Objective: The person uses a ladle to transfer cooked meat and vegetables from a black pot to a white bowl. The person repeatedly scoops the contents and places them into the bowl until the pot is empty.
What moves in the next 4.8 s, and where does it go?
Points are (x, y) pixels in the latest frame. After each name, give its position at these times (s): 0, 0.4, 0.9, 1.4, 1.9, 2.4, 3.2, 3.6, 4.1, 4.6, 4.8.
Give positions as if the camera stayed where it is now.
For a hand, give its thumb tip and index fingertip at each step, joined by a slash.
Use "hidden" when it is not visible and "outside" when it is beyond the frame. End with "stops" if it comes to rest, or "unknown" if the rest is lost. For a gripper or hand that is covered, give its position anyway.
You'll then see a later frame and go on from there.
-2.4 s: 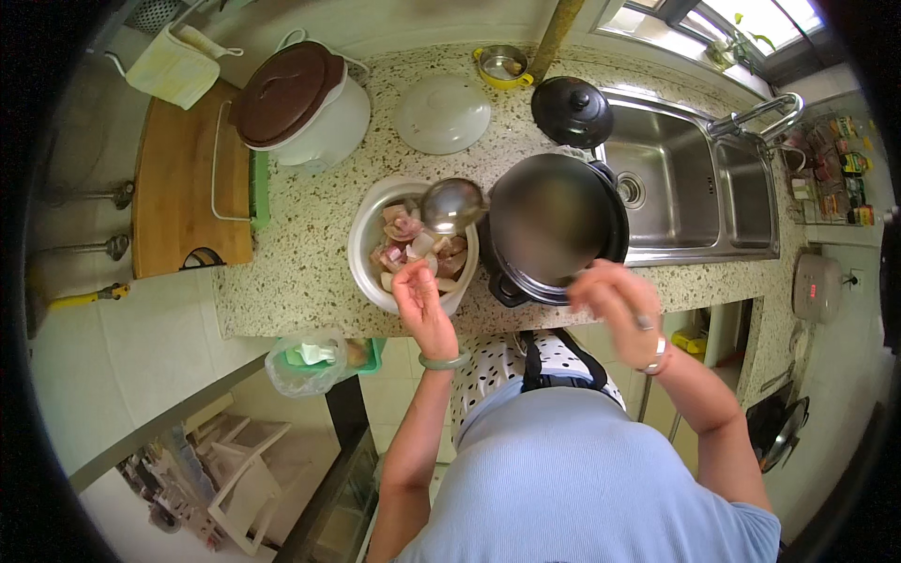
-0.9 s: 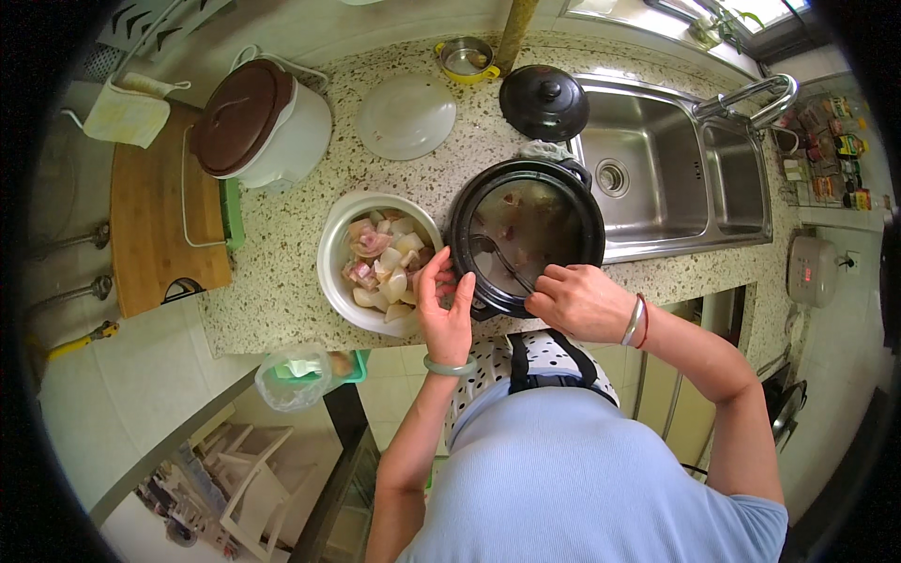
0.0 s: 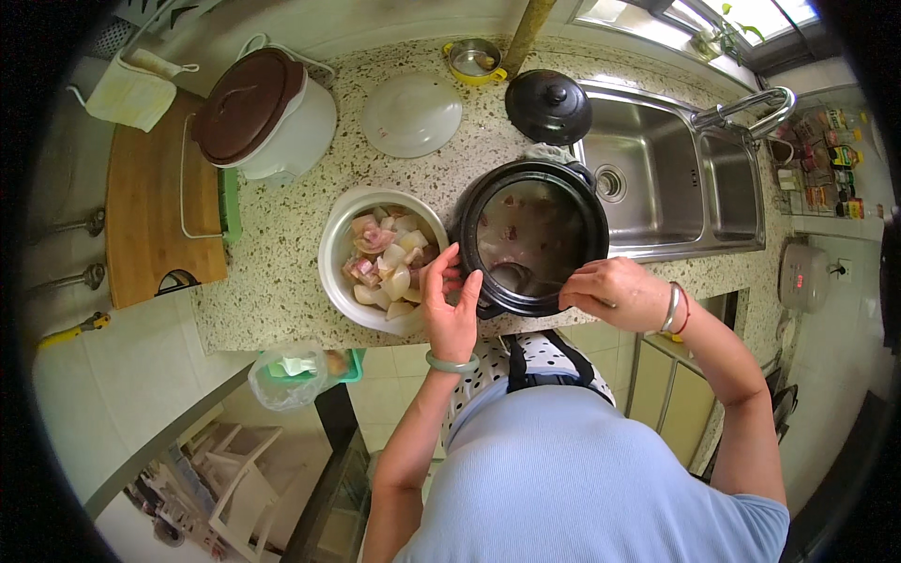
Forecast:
metal ladle: (535, 286) (571, 237) (570, 251) (561, 253) (539, 263) (527, 246) (519, 236) (519, 235) (525, 237) (538, 239) (540, 247)
right hand: (573, 299)/(571, 299) (600, 284)/(599, 271) (589, 275)/(592, 276) (574, 258)/(567, 272) (554, 262)/(546, 275) (550, 257)/(541, 263) (532, 217)/(523, 232) (536, 235)/(528, 246) (547, 242)/(536, 250) (565, 251)/(554, 257) (563, 273)/(556, 271)

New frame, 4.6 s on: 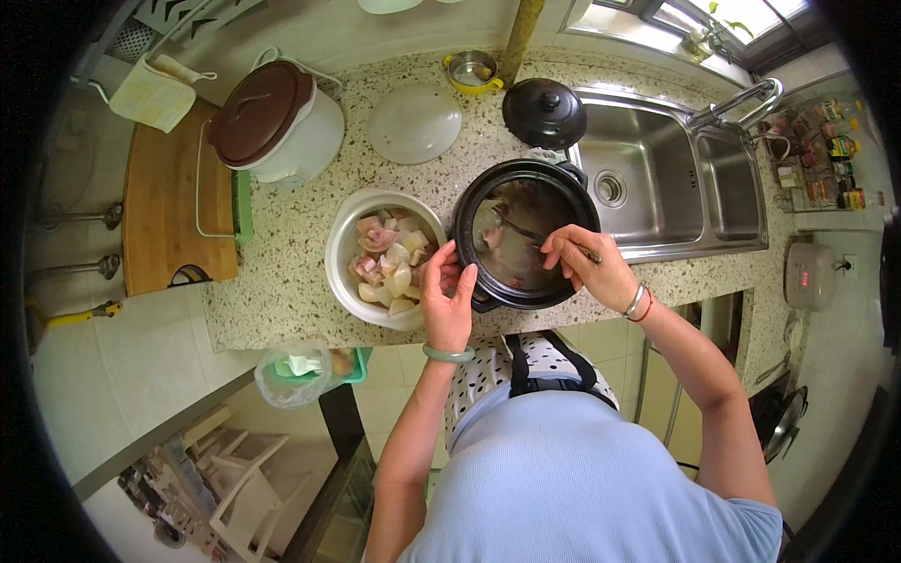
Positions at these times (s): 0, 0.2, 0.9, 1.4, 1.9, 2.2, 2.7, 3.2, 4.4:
metal ladle: (532, 235) (534, 243) (541, 239) (541, 255) (548, 266) (548, 262) (561, 248) (569, 228) (399, 267)
scoop of meat and white radish: hidden hidden hidden hidden hidden (516, 275) (514, 253) (517, 235) (371, 240)
left hand: (472, 266)/(454, 243) (473, 266)/(454, 243) (473, 266)/(455, 243) (473, 267)/(455, 244) (473, 269)/(454, 245) (473, 268)/(455, 247) (473, 267)/(457, 246) (444, 260)/(445, 238) (372, 303)/(370, 289)
right hand: (559, 246)/(548, 253) (557, 268)/(551, 266) (573, 283)/(563, 272) (575, 296)/(567, 285) (566, 269)/(561, 279) (571, 252)/(563, 272) (593, 230)/(582, 247) (630, 204)/(613, 225) (453, 313)/(435, 302)

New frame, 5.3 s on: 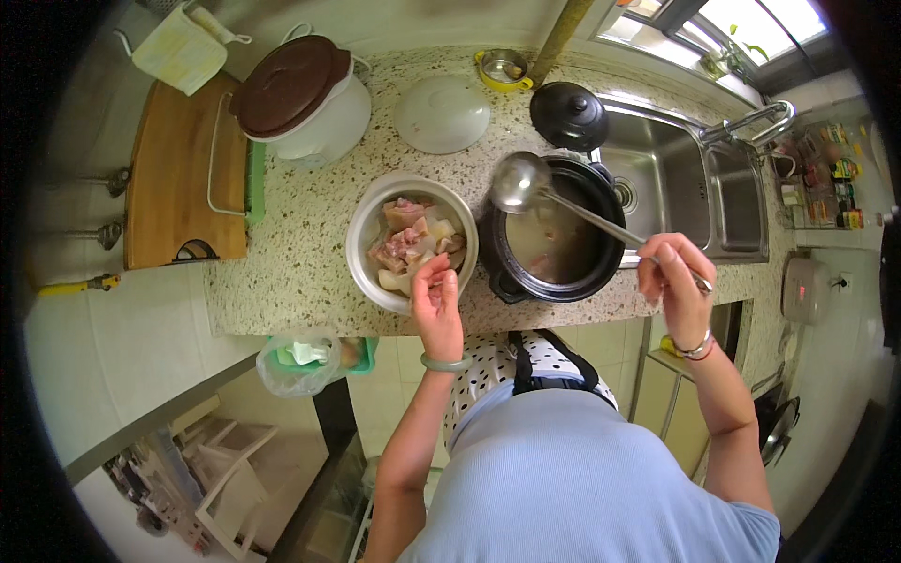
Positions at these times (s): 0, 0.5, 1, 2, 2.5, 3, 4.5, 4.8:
metal ladle: (580, 211) (590, 235) (569, 234) (555, 235) (579, 246) (572, 252) (585, 241) (596, 235)
left hand: (450, 274)/(443, 257) (498, 268)/(476, 243) (497, 270)/(476, 245) (496, 270)/(473, 245) (496, 270)/(473, 245) (497, 272)/(474, 246) (495, 268)/(478, 245) (471, 256)/(474, 236)
right hand: (658, 246)/(635, 254) (588, 265)/(593, 266) (577, 268)/(578, 265) (577, 256)/(570, 253) (593, 262)/(589, 261) (590, 252)/(582, 260) (622, 228)/(609, 244) (644, 224)/(628, 240)

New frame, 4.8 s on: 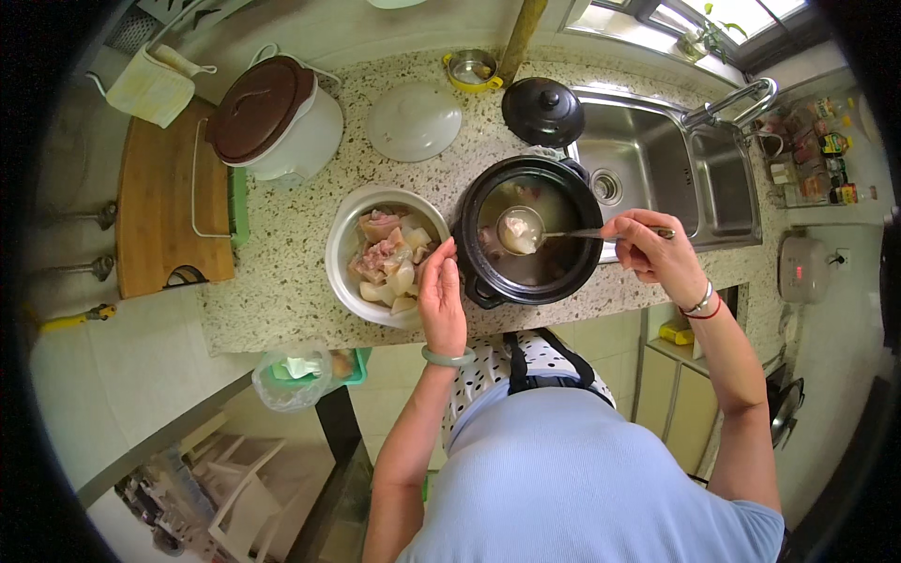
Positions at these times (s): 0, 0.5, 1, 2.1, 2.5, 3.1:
metal ladle: (570, 234) (499, 219) (378, 237) (519, 190) (564, 232) (541, 228)
small pale chunk of meat: (517, 228) (430, 228) (336, 243) hidden hidden hidden
left hand: (448, 263)/(451, 243) (427, 279)/(426, 258) (388, 311)/(387, 292) (429, 283)/(416, 261) (474, 270)/(452, 242) (476, 274)/(453, 244)
right hand: (620, 218)/(605, 236) (568, 182)/(552, 206) (415, 246)/(406, 246) (617, 212)/(589, 228) (590, 226)/(581, 247) (546, 208)/(554, 216)

